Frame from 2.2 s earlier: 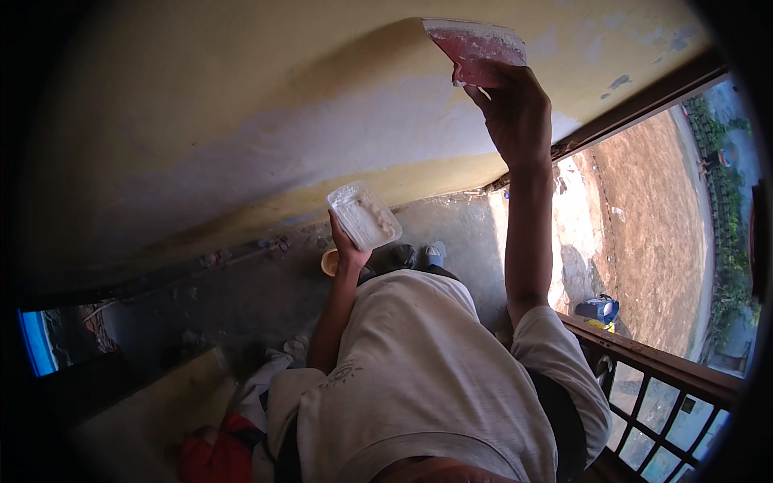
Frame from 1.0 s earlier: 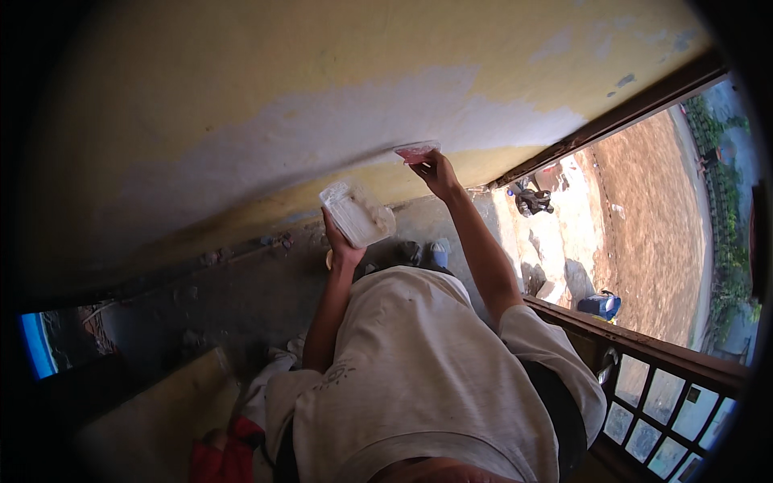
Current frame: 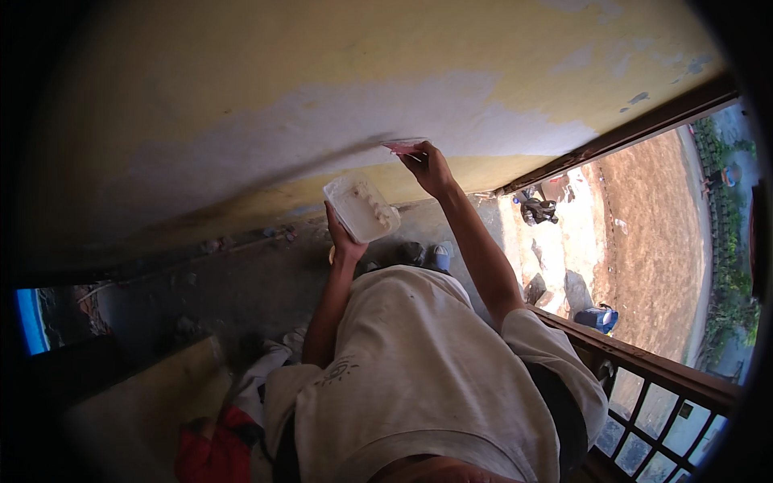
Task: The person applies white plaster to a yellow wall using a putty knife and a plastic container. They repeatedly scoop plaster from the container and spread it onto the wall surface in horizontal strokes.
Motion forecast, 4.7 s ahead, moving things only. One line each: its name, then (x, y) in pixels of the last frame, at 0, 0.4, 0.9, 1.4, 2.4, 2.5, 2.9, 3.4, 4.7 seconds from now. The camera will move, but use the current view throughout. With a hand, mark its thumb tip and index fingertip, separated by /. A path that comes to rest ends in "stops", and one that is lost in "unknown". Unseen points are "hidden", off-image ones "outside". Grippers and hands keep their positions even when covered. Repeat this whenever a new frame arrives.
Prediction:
red plastic putty knife: (405, 147) (502, 52) (370, 160) (414, 74) (378, 155) (375, 174) (379, 187) (385, 201) (400, 189)
clear plastic plaster container: (361, 208) (355, 210) (332, 227) (323, 227) (311, 228) (313, 228) (354, 211) (375, 210) (383, 205)
left hand: (326, 201)/(350, 187) (320, 206)/(342, 190) (301, 222)/(322, 206) (291, 228)/(311, 209) (281, 232)/(296, 212) (283, 229)/(301, 209) (319, 199)/(351, 182) (345, 199)/(374, 180) (345, 203)/(378, 183)
right hand: (419, 144)/(402, 145) (528, 81)/(510, 70) (381, 158)/(369, 161) (440, 98)/(421, 90) (403, 160)/(389, 157) (396, 179)/(381, 179) (396, 189)/(391, 184) (389, 204)/(388, 189) (399, 187)/(395, 169)

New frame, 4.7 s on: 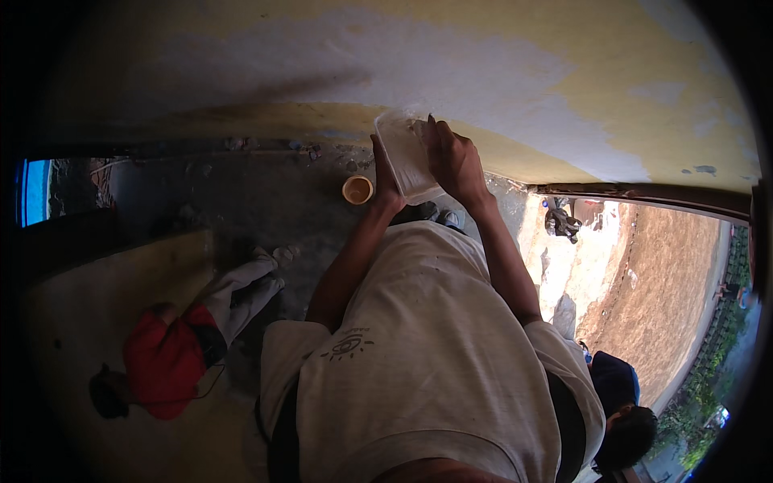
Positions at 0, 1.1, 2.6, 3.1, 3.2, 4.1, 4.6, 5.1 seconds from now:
red plastic putty knife: (431, 145) (447, 146) (444, 147) (500, 147) (514, 132) (506, 120) (602, 78) (602, 40)
left hand: (371, 139)/(413, 131) (381, 139)/(415, 131) (390, 137)/(435, 133) (393, 139)/(426, 133) (394, 138)/(424, 130) (387, 139)/(412, 128) stops
right hand: (431, 143)/(433, 123) (454, 140)/(458, 132) (456, 144)/(452, 140) (513, 158)/(501, 143) (527, 145)/(520, 131) (519, 128)/(509, 125) (616, 110)/(601, 92) (630, 62)/(604, 38)

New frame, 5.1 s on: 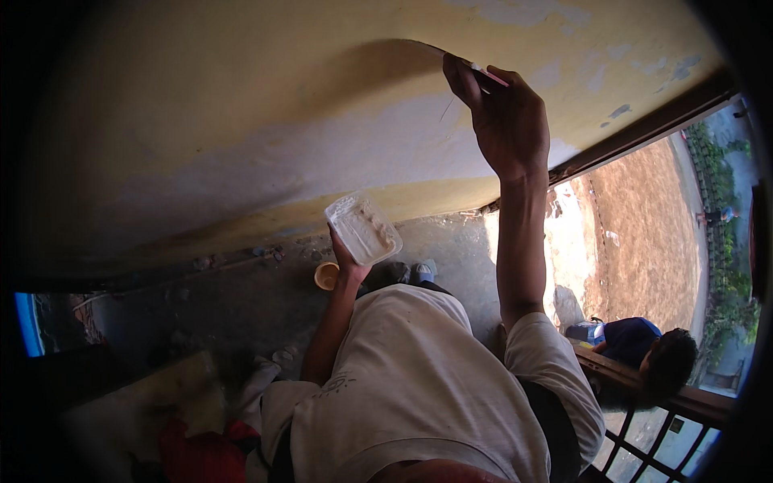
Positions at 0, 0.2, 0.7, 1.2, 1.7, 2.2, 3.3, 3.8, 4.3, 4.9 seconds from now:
red plastic putty knife: (465, 65) (446, 118) (443, 71) (431, 170) (502, 104) (463, 112) (484, 125) (489, 104) (462, 165) (448, 173)
clear plastic plaster container: (364, 228) (362, 229) (363, 230) (364, 232) (376, 229) stops
left hand: (333, 220)/(355, 206) (330, 222)/(354, 207) (332, 221)/(356, 208) (333, 223)/(357, 211) (346, 220)/(367, 206) (346, 222)/(366, 206) (352, 225)/(369, 207) stops
right hand: (497, 69)/(466, 63) (475, 131)/(458, 126) (479, 76)/(456, 70) (445, 169)/(434, 173) (530, 123)/(515, 119) (489, 108)/(473, 107) (502, 137)/(492, 134) (515, 109)/(498, 103) (473, 167)/(463, 170) (461, 176)/(448, 178)

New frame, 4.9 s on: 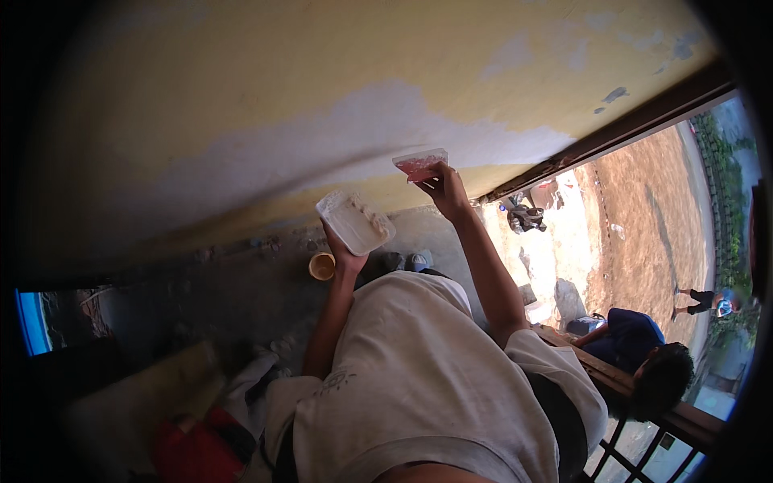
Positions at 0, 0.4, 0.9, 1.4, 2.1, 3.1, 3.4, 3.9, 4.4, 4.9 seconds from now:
red plastic putty knife: (422, 164) (448, 82) (401, 185) (371, 239) (373, 216) (367, 231) (368, 231) (368, 231) (365, 229) (368, 222)
clear plastic plaster container: (355, 221) (355, 220) (352, 224) (348, 235) (337, 240) (328, 231) stops
left hand: (326, 216)/(345, 200) (321, 215)/(343, 198) (320, 217)/(344, 201) (315, 222)/(343, 208) (304, 224)/(331, 213) (297, 218)/(324, 204) (297, 219)/(324, 204) (299, 220)/(326, 203) (298, 222)/(324, 205) (296, 226)/(322, 208)
right hand: (435, 167)/(420, 169) (481, 79)/(455, 77) (405, 207)/(407, 192) (380, 252)/(367, 246) (384, 201)/(392, 204) (376, 218)/(382, 223) (376, 218)/(383, 221) (378, 217)/(384, 220) (377, 216)/(383, 221) (380, 211)/(386, 214)

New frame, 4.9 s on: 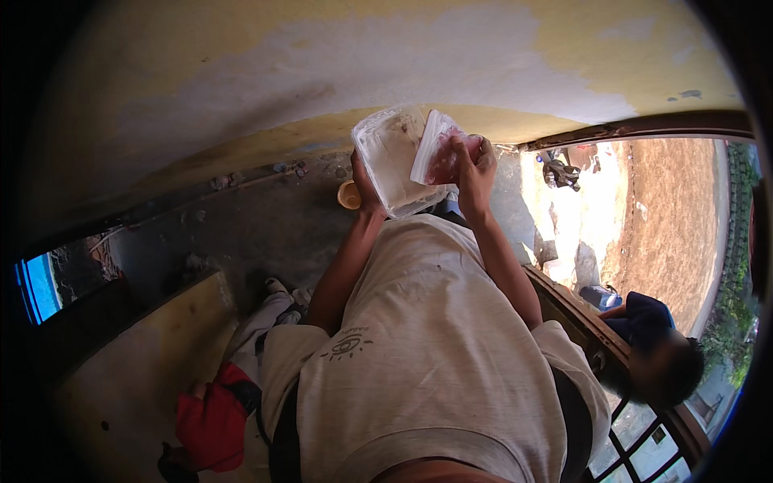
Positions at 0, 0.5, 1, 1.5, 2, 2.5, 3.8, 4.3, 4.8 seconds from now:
red plastic putty knife: (442, 151) (445, 146) (450, 136) (452, 132) (460, 134) (487, 136) (478, 143) (470, 129) (470, 169)
right hand: (459, 141)/(461, 145) (461, 136)/(464, 141) (465, 127)/(468, 135) (467, 126)/(468, 131) (477, 130)/(475, 135) (502, 149)/(504, 146) (490, 149)/(492, 160) (493, 147)/(504, 123) (476, 143)/(465, 133)

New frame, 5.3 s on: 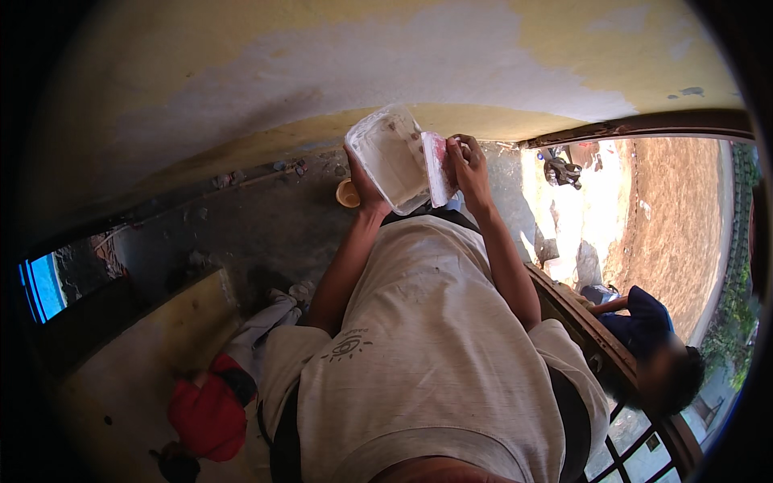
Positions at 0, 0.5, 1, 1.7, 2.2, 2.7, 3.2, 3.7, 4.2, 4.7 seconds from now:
red plastic putty knife: (440, 167) (439, 163) (439, 149) (455, 127) (458, 137) (408, 153) (407, 143) (414, 131) (459, 129) (471, 151)
left hand: (347, 145)/(386, 124) (350, 141)/(389, 121) (346, 141)/(385, 120) (350, 146)/(390, 130) (338, 145)/(369, 124) (337, 153)/(379, 123) (340, 157)/(377, 127) (336, 152)/(375, 123) (343, 142)/(379, 122) (364, 145)/(402, 137)
right hand: (452, 139)/(449, 141) (452, 137)/(453, 141) (456, 128)/(459, 134) (481, 118)/(482, 125) (472, 152)/(473, 135) (420, 173)/(406, 147) (416, 166)/(404, 141) (425, 155)/(415, 131) (475, 145)/(469, 130) (493, 179)/(485, 165)

